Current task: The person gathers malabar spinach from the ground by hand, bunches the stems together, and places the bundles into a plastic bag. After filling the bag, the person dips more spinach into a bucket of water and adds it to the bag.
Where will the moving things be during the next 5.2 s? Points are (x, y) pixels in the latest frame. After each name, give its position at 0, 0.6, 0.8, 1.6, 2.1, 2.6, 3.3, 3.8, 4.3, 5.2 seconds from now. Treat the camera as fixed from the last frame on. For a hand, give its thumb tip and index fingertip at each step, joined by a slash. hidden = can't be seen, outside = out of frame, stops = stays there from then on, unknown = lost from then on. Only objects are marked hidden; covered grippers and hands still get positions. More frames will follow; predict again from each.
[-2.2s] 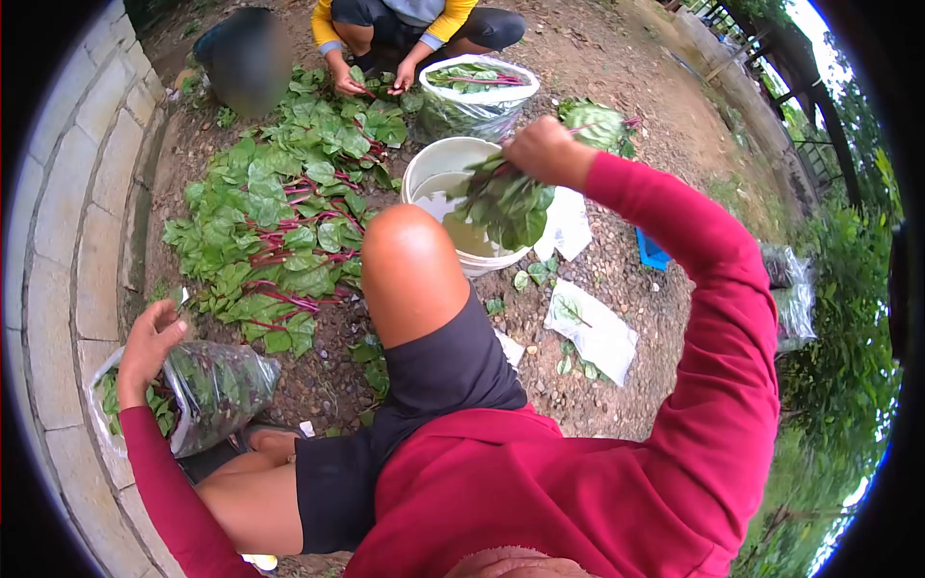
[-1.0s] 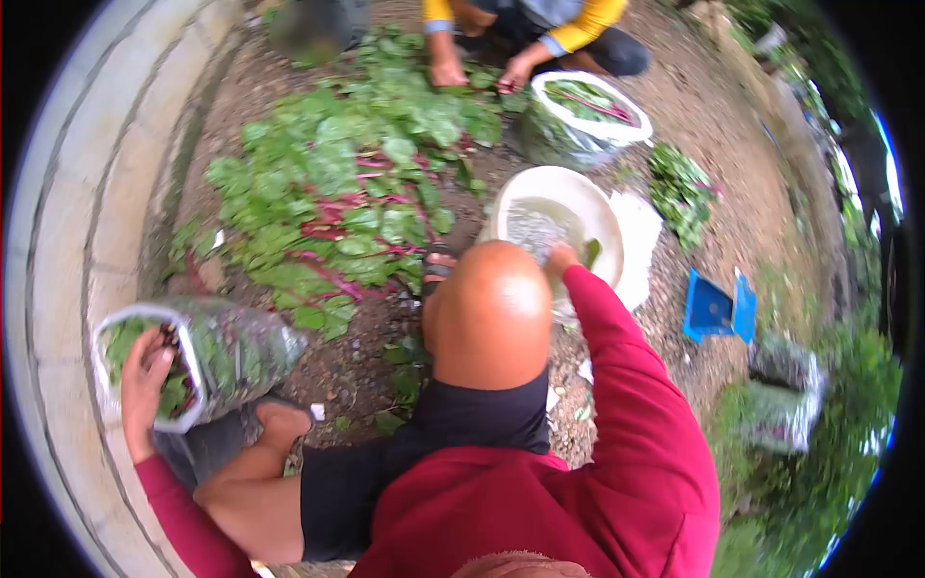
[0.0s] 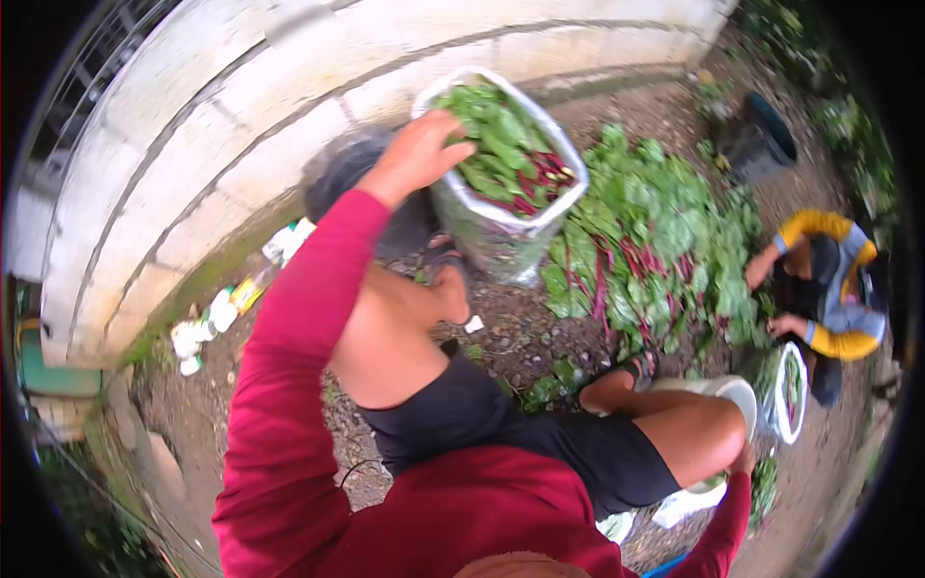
bunch of malabar spinach: hidden hidden (745, 434) (740, 473) (792, 413) (758, 261) (730, 238) (709, 234) (704, 77) (520, 81)
clear plastic bag of spinach: (503, 176) (510, 168) (487, 177) (474, 173) (478, 174) (490, 176) (485, 177) (487, 175) (500, 174) (507, 189)
left hand: (471, 150)/(458, 134) (444, 121)/(445, 120) (439, 114)/(428, 112) (409, 105)/(408, 111) (420, 97)/(419, 106) (439, 104)/(438, 106) (435, 109)/(435, 113) (419, 107)/(417, 105) (433, 101)/(424, 101) (451, 79)/(451, 91)
right hand: (724, 447)/(733, 441) (753, 447)/(756, 448) (758, 447)/(757, 449) (757, 455)/(756, 454) (814, 426)/(817, 422) (790, 281)/(791, 277) (755, 272)/(757, 259) (737, 273)/(743, 256) (725, 139)/(726, 120) (567, 139)/(586, 126)

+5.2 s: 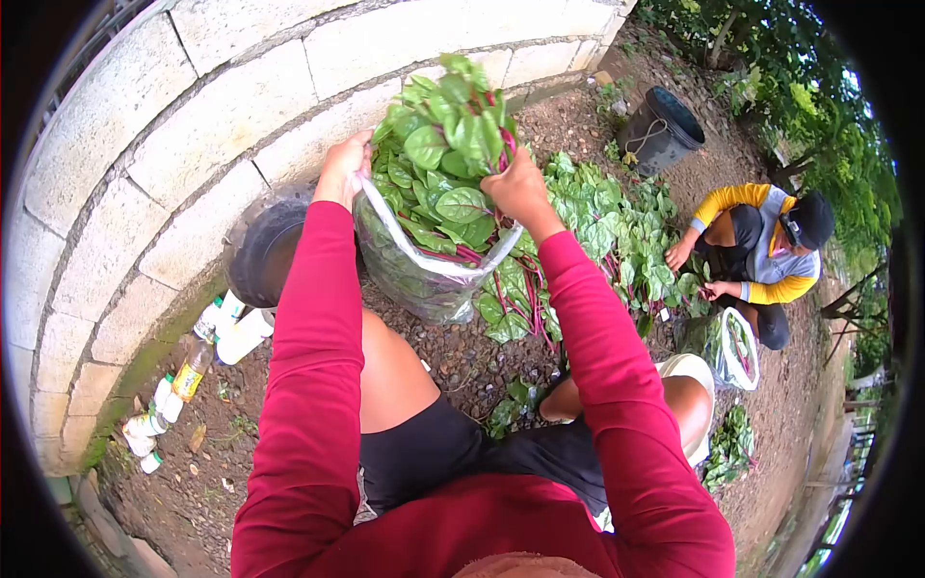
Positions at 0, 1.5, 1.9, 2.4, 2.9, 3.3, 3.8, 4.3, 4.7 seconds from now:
bunch of malabar spinach: (458, 137) (412, 183) (404, 193) (409, 200) (417, 199) (417, 199) (417, 199) (417, 199) hidden
clear plastic bag of spinach: (431, 231) (419, 214) (407, 213) (410, 216) (413, 222) (416, 223) (420, 217) (424, 226) (435, 232)
left hand: (368, 129)/(369, 141) (436, 252)/(427, 254) (431, 264)/(430, 258) (438, 272)/(437, 271) (345, 177)/(335, 194) (344, 149)/(345, 155) (334, 133)/(323, 126) (366, 207)/(357, 212) (348, 209)/(337, 210)
right hand: (493, 178)/(508, 162) (448, 242)/(429, 214) (435, 272)/(418, 235) (414, 273)/(393, 239) (415, 230)/(404, 206) (439, 147)/(441, 147) (457, 130)/(463, 125) (500, 193)/(503, 194) (510, 180)/(508, 168)

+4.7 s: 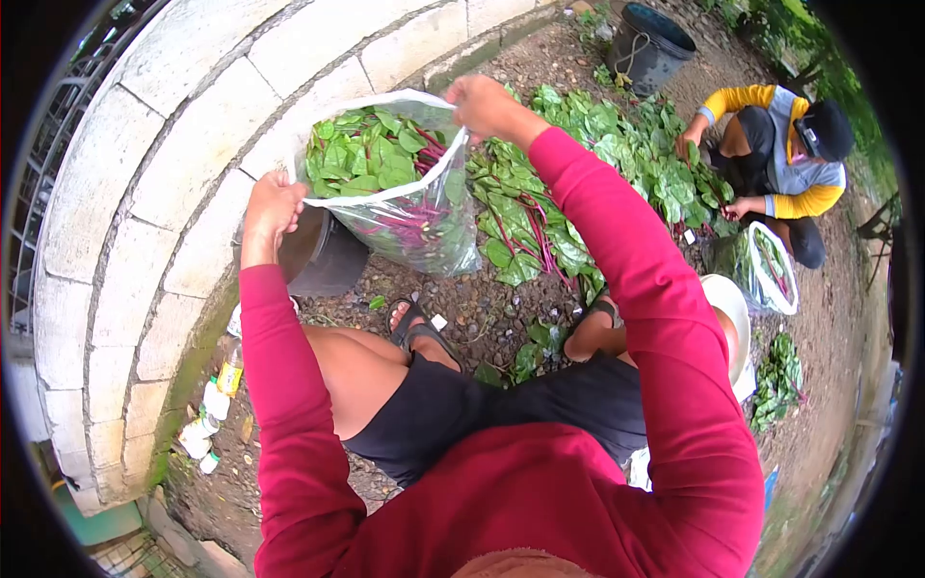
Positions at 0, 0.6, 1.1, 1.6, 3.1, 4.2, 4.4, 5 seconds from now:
left hand: (307, 185)/(298, 189) (255, 149)/(251, 151) (299, 173)/(288, 163) (277, 155)/(274, 163) (288, 143)/(252, 128) (358, 124)/(358, 117) (474, 145)/(465, 141) (569, 225)/(551, 208)
right hand: (452, 118)/(451, 107) (528, 135)/(525, 138) (442, 144)/(446, 148) (465, 115)/(461, 109) (391, 67)/(407, 54) (580, 132)/(580, 138) (623, 169)/(624, 172) (651, 211)/(653, 214)

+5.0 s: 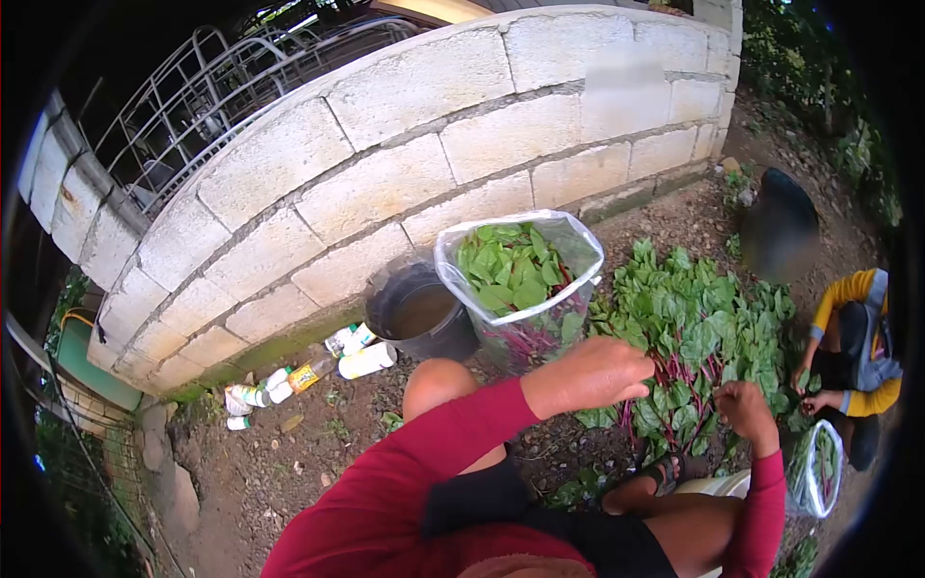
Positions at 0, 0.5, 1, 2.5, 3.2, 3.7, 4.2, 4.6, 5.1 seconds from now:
bunch of malabar spinach: hidden hidden hidden (603, 368) (603, 368) (603, 368) (609, 366) (587, 398) (591, 396)
left hand: (641, 396)/(633, 378) (637, 414)/(633, 396) (633, 419)/(630, 399) (638, 418)/(635, 417) (605, 388)/(603, 388) (612, 390)/(611, 390) (606, 376)/(604, 382) (586, 409)/(582, 414) (592, 399)/(587, 406)
right hand: (721, 398)/(722, 402) (707, 402)/(708, 402) (705, 404)/(705, 406) (733, 410)/(730, 407) (635, 373)/(639, 371) (633, 369)/(638, 364) (613, 393)/(616, 386) (624, 420)/(625, 420) (620, 421)/(629, 422)

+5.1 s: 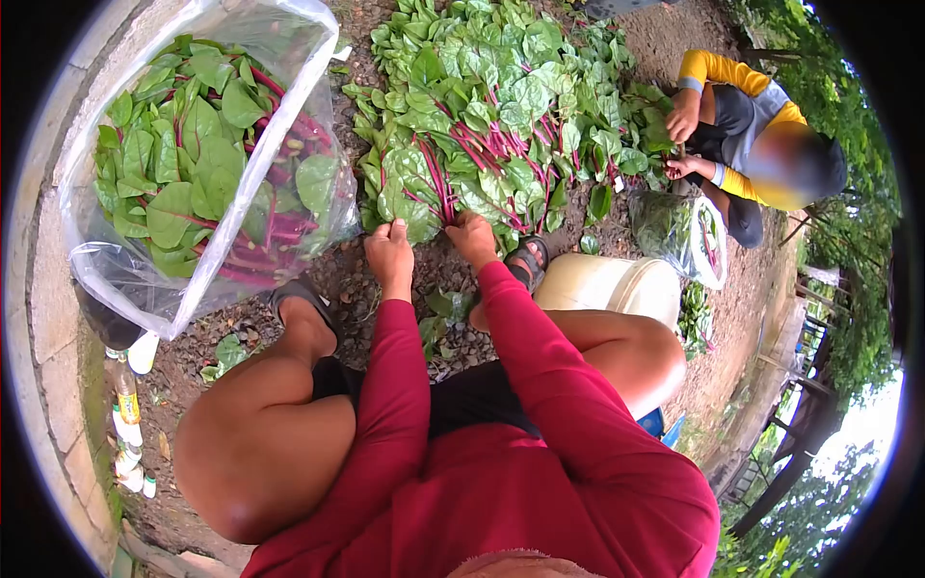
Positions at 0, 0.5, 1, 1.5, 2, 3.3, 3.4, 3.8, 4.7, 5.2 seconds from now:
bunch of malabar spinach: (393, 207) (396, 200) (392, 201) (384, 200) (380, 198) (375, 139) (379, 140) (375, 136) (398, 187) (400, 199)
left hand: (398, 221)/(395, 230) (400, 217)/(399, 222) (400, 210)/(398, 218) (389, 219)/(378, 223) (389, 221)/(374, 225) (400, 175)/(384, 182) (403, 177)/(387, 185) (405, 173)/(392, 178) (425, 206)/(423, 212) (427, 210)/(421, 211)
right hand: (447, 228)/(458, 223) (457, 240)/(464, 242) (462, 220)/(459, 219) (432, 220)/(442, 222) (428, 224)/(435, 231) (416, 239)/(420, 231) (416, 235)/(420, 225) (501, 203)/(500, 204) (446, 244)/(442, 233) (494, 162)/(494, 158)

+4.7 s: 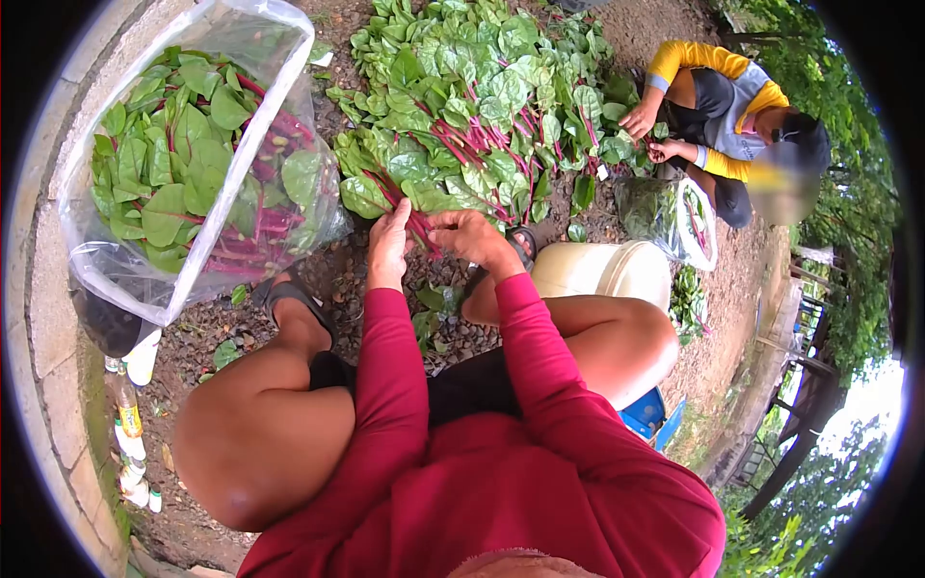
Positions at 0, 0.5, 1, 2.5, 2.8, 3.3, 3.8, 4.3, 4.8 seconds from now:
right hand: (432, 236)/(427, 226) (475, 155)/(476, 151) (463, 143)/(466, 142) (457, 160)/(457, 157) (454, 147)/(458, 138) (444, 148)/(450, 138) (456, 159)/(454, 157) (436, 223)/(433, 217) (449, 163)/(455, 154)

